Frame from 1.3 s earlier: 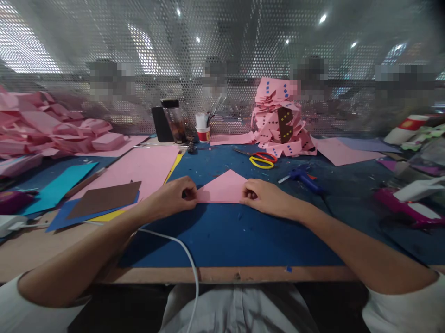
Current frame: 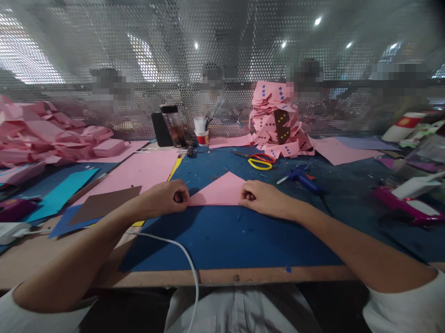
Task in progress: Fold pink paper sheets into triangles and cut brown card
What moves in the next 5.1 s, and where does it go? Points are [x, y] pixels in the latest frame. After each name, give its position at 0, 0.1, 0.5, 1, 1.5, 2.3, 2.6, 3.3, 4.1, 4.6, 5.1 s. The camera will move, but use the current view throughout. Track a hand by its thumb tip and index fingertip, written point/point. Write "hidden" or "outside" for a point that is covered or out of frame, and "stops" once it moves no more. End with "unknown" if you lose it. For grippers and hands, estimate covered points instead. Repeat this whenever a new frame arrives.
left hand: [184, 203]/[186, 203] [183, 203]/[186, 203] [181, 204]/[184, 203] [179, 204]/[182, 203] [177, 204]/[181, 203] [182, 202]/[181, 203] [182, 202]/[180, 203] [177, 202]/[182, 202] [191, 203]/[192, 203] [199, 202]/[197, 204] [204, 201]/[198, 204]

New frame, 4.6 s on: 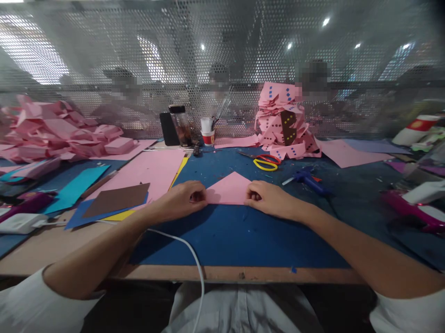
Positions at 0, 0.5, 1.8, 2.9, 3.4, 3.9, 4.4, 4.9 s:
left hand: [205, 200]/[203, 202] [210, 200]/[205, 202] [196, 201]/[200, 201] [182, 201]/[186, 202] [197, 192]/[198, 192] [212, 200]/[209, 201] stops
right hand: [246, 201]/[250, 202] [246, 202]/[250, 202] [247, 201]/[250, 201] [246, 201]/[250, 201] [246, 201]/[250, 201] [246, 202]/[250, 201] [246, 202]/[250, 201] [232, 203]/[232, 202]

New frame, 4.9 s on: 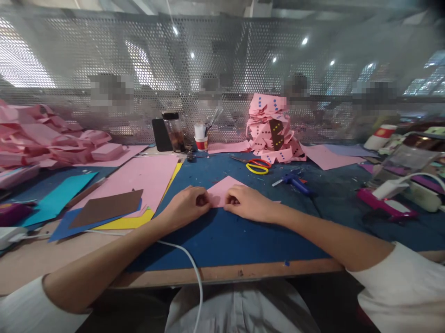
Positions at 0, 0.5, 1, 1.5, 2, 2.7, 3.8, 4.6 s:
right hand: [227, 206]/[228, 205] [219, 205]/[219, 204] [226, 204]/[224, 204] [234, 206]/[233, 204] [248, 205]/[245, 202] [253, 204]/[252, 203] [249, 206]/[248, 202] [249, 203]/[248, 204]

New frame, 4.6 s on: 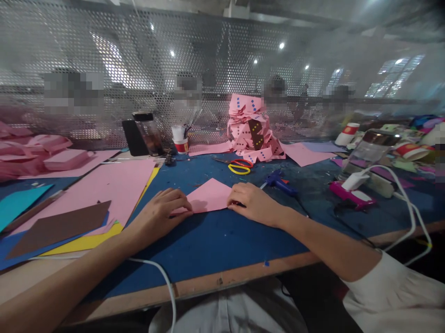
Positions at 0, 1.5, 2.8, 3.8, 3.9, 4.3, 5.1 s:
right hand: [229, 206]/[229, 207] [231, 209]/[231, 208] [228, 206]/[232, 208] [232, 206]/[237, 205] [233, 206]/[238, 206] [238, 207]/[243, 206] [243, 206]/[247, 206]

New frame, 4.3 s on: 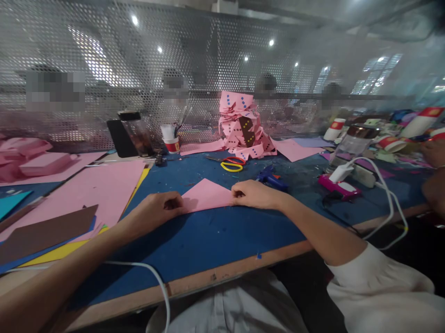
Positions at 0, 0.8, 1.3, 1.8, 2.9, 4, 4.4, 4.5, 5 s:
left hand: [188, 208]/[181, 209] [187, 208]/[180, 210] [186, 209]/[179, 210] [183, 210]/[176, 210] [169, 213]/[163, 214] [169, 214]/[157, 217] stops

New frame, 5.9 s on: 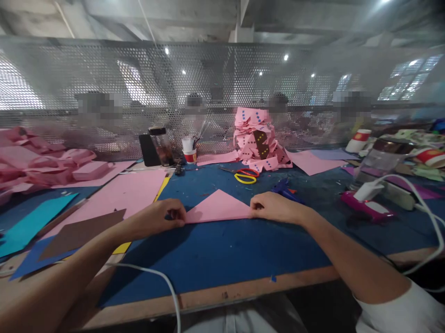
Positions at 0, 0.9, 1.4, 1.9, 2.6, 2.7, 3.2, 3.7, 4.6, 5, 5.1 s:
left hand: [186, 222]/[185, 221] [205, 219]/[198, 222] [207, 217]/[199, 221] [207, 217]/[200, 219] [206, 217]/[212, 219] [205, 218]/[216, 219] stops
right hand: [251, 215]/[254, 215] [234, 220]/[237, 218] [227, 217]/[231, 217] [227, 217]/[231, 216] [229, 217]/[232, 215] [229, 217]/[232, 215] [232, 217]/[235, 215] [237, 218]/[240, 216] [244, 218]/[248, 217] stops

